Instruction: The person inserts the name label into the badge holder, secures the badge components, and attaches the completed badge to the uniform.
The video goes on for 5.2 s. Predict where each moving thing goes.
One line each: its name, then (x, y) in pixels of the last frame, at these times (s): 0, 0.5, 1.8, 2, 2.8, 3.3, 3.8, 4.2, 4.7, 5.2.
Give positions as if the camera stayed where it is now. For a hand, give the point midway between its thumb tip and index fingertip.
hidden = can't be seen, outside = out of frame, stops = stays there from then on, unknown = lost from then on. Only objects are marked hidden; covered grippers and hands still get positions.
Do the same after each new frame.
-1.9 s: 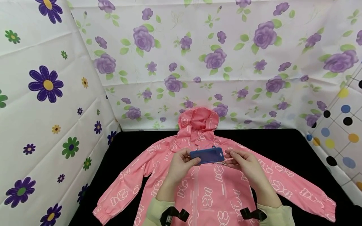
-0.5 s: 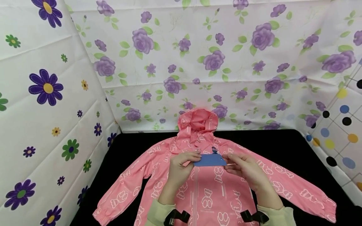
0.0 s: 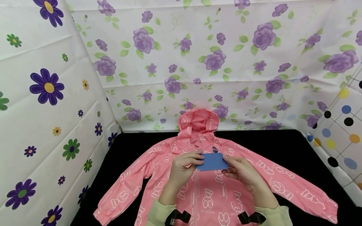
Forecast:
left hand: (199, 160) (200, 161) (198, 154) stops

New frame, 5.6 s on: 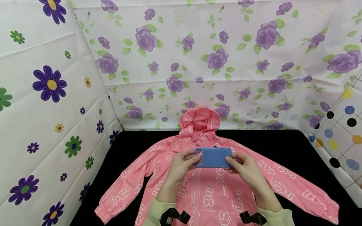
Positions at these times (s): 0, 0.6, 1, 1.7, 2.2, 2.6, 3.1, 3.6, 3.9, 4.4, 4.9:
blue badge holder frame: (209, 158) (204, 155) (195, 154) (192, 160) (193, 165) (194, 165) (195, 165) (195, 166) (196, 166) (197, 168) (198, 169)
blue badge holder back cover: (217, 158) (223, 155) (228, 155) (225, 168) (223, 175) stops
left hand: (198, 152) (192, 149) (184, 150) (180, 155) (182, 159) (182, 159) (184, 159) (184, 160) (185, 160) (185, 163) (187, 164)
right hand: (223, 156) (229, 152) (235, 151) (230, 164) (229, 169) (228, 171) (228, 170) (228, 171) (228, 170) (242, 178) (266, 198)

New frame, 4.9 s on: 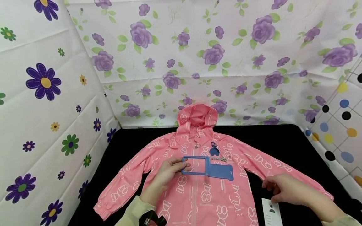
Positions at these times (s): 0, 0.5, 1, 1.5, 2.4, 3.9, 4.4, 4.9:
white printed name label: (272, 213) (272, 213) (273, 213) (271, 211) (271, 200) (252, 174) (245, 169) (240, 163)
right hand: (262, 192) (266, 203) (267, 204) (267, 201) (264, 187) (256, 168) (248, 166) (244, 159)

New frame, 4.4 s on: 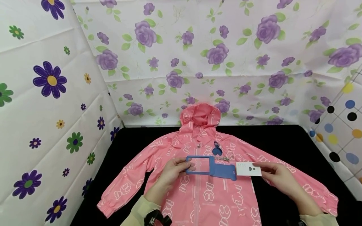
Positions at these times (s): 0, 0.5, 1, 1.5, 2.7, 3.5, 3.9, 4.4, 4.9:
blue badge holder frame: (200, 165) (200, 164) (201, 164) (202, 163) (209, 155) (209, 156) (211, 157) (215, 159) (216, 160)
white printed name label: (249, 169) (243, 163) (243, 161) (242, 157) (228, 151) (229, 155) (226, 157) (220, 160) (216, 161)
left hand: (188, 159) (188, 159) (189, 159) (191, 158) (197, 151) (197, 152) (199, 153) (203, 155) (204, 157)
right hand: (251, 166) (248, 159) (246, 159) (245, 153) (232, 145) (231, 149) (228, 152) (224, 154) (221, 159)

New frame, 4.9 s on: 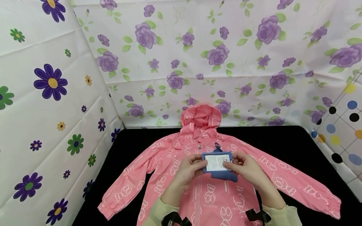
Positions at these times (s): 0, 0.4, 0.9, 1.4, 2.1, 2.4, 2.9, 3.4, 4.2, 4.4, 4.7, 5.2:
blue badge holder frame: (217, 161) (217, 163) (218, 163) (218, 164) (216, 163) (211, 158) (208, 156) stops
blue badge holder back cover: (225, 175) (225, 175) (225, 175) (225, 175) (225, 175) (225, 175) (225, 175) (223, 172) (223, 173) (224, 172) (226, 172) (227, 167)
white printed name label: (217, 163) (216, 163) (217, 163) (217, 164) (214, 163) (209, 159) (206, 156) stops
left hand: (205, 158) (205, 159) (206, 160) (205, 159) (203, 159) (198, 155) (196, 154) stops
right hand: (222, 160) (222, 162) (221, 161) (219, 161) (220, 160) (225, 155) (230, 160) (228, 167) (227, 171) (228, 170) (229, 171) (230, 163)

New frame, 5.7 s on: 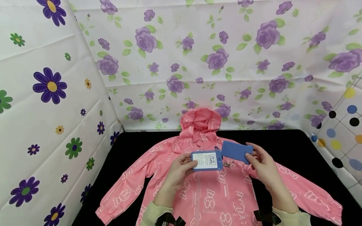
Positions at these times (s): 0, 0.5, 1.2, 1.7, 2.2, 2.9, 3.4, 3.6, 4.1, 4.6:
blue badge holder back cover: (237, 152) (231, 158) (231, 160) (231, 159) (230, 160) (229, 160) (228, 160) stops
right hand: (243, 147) (239, 149) (238, 150) (238, 151) (238, 151) (237, 150) stops

